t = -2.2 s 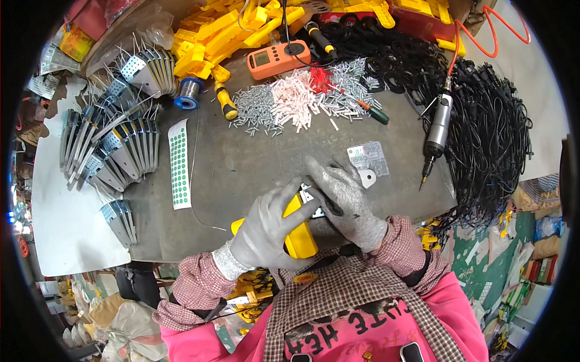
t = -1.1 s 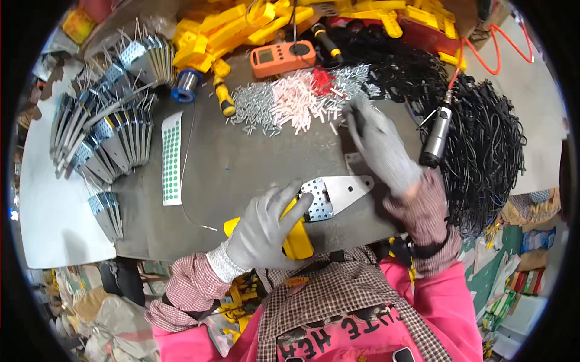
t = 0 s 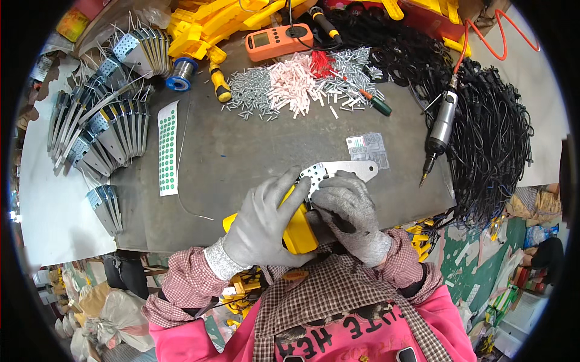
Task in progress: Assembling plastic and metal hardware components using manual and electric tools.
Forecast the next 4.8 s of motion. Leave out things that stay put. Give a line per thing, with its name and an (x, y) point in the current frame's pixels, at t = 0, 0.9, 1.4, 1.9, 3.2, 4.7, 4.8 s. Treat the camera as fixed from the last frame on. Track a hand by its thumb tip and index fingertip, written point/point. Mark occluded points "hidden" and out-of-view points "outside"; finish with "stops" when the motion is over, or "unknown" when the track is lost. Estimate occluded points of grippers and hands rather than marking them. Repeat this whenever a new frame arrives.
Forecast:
yellow plastic handle housing: (295, 226) (302, 223) (298, 222) (299, 225) (305, 225) (293, 213) (294, 214)
silver pneumatic screwdriver: (442, 124) (446, 117) (397, 146) (386, 152) (406, 154) (447, 129) (447, 129)
left hand: (306, 251)/(308, 182) (311, 246)/(321, 196) (307, 248)/(319, 198) (307, 249)/(318, 202) (315, 245)/(313, 181) (312, 248)/(315, 205) (311, 247)/(314, 203)
right hand: (321, 214)/(315, 200) (432, 131)/(459, 107) (419, 129)/(402, 109) (401, 138)/(394, 119) (407, 141)/(394, 118) (450, 119)/(459, 103) (447, 108)/(454, 89)

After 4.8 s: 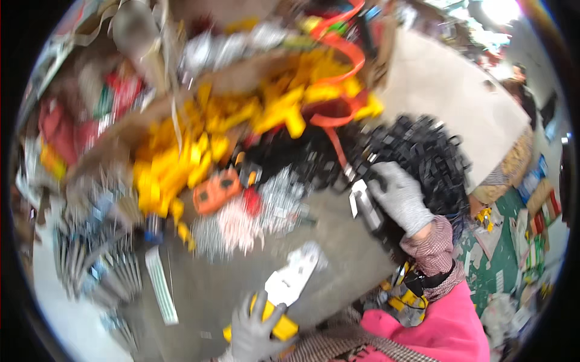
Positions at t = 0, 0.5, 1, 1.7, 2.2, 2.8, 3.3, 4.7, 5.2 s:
yellow plastic handle housing: (272, 317) (274, 297) (272, 309) (281, 318) (281, 318) (281, 318) (281, 317) hidden hidden
dark green electric screwdriver: hidden (372, 12) (367, 75) (328, 238) (328, 242) (331, 244) (338, 250) stops
left hand: (294, 336)/(284, 306) (291, 329)/(286, 299) (297, 338)/(260, 286) (294, 336)/(289, 300) (295, 336)/(289, 302) (292, 336)/(288, 299) (294, 330)/(280, 292) (359, 22)/outside (310, 63)/(315, 59)
right hand: (370, 189)/(371, 169) (367, 30)/(384, 24) unknown

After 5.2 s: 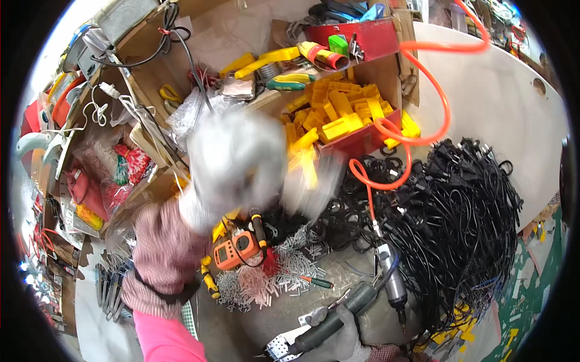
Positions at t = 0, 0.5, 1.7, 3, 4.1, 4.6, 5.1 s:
dark green electric screwdriver: (333, 321) (326, 323) (326, 320) (344, 310) (340, 316) (339, 317) (330, 305)
small clear plastic bag: (313, 183) (287, 144) (289, 130) hidden hidden hidden hidden
left hand: (268, 128)/(270, 122) (281, 137)/(275, 144) (288, 138)/(286, 123) outside/(248, 348) outside/(277, 353) stops
right hand: (336, 307)/(324, 314) (331, 309)/(319, 312) (332, 304)/(314, 314) (358, 298)/(334, 288) (367, 297)/(325, 294) (353, 299)/(333, 305) (334, 285)/(318, 289)

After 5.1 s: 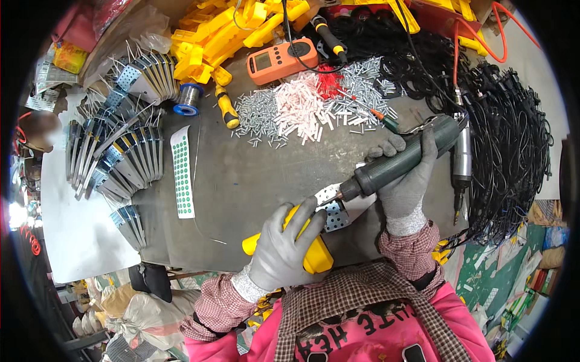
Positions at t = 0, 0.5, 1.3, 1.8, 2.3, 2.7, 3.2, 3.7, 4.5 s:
yellow plastic handle housing: (310, 244) (309, 245) (313, 238) (315, 234) (333, 211) (313, 217) (322, 222) (316, 222) (316, 222)
perforated metal heating plate: (343, 207) (337, 208) (347, 196) (269, 212) (269, 211) (244, 224) (251, 234) (271, 233) (271, 233)
dark green electric screwdriver: (401, 161) (396, 162) (411, 54) hidden hidden hidden hidden hidden hidden
black power cord with plug: hidden hidden hidden hidden hidden hidden hidden (490, 71) (407, 101)
left hand: (319, 266)/(322, 218) (321, 270)/(322, 222) (337, 245)/(321, 207) (276, 236)/(269, 227) (325, 216)/(298, 192) (295, 227)/(290, 220) (312, 234)/(305, 212) (360, 121)/(353, 118) (335, 118)/(333, 109)
right hand: (429, 132)/(404, 133) (430, 135)/(406, 134) (414, 106)/(411, 59) unknown

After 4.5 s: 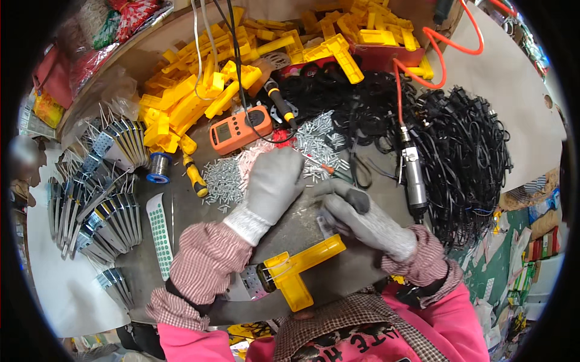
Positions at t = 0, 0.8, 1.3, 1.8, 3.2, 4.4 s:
black power cord with plug: (357, 154) (362, 171) (364, 166) (366, 169) (371, 174) (364, 171)
left hand: (296, 175)/(293, 167) (277, 230)/(284, 219) (282, 228)/(283, 215) (287, 229)/(287, 217) (275, 229)/(285, 223) (282, 228)/(282, 218)
right hand: (329, 204)/(322, 210) (300, 227)/(298, 212) (301, 224)/(299, 214) (298, 227)/(291, 215) (304, 240)/(295, 224) (303, 236)/(294, 228)

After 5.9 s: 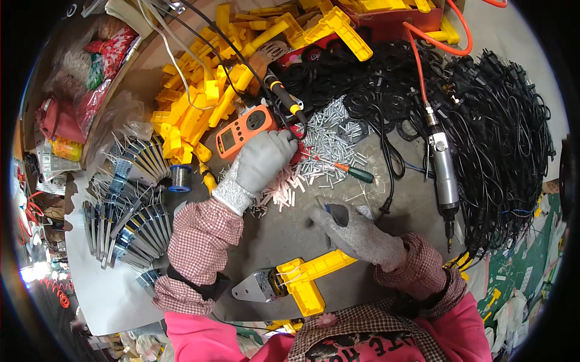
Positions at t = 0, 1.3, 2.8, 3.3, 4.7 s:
black power cord with plug: (391, 158) (374, 179) (366, 185) (353, 191) (332, 205)
short red wire: (295, 134) (300, 237) (303, 253) (296, 253) hidden
left hand: (280, 146)/(288, 138) (286, 236)/(288, 235) (296, 264)/(290, 261) (288, 265)/(278, 237) (291, 272)/(288, 253)
right hand: (314, 219)/(307, 219) (319, 234)/(313, 229) (307, 249)/(309, 245) (302, 244)/(301, 245) (304, 266)/(298, 261)

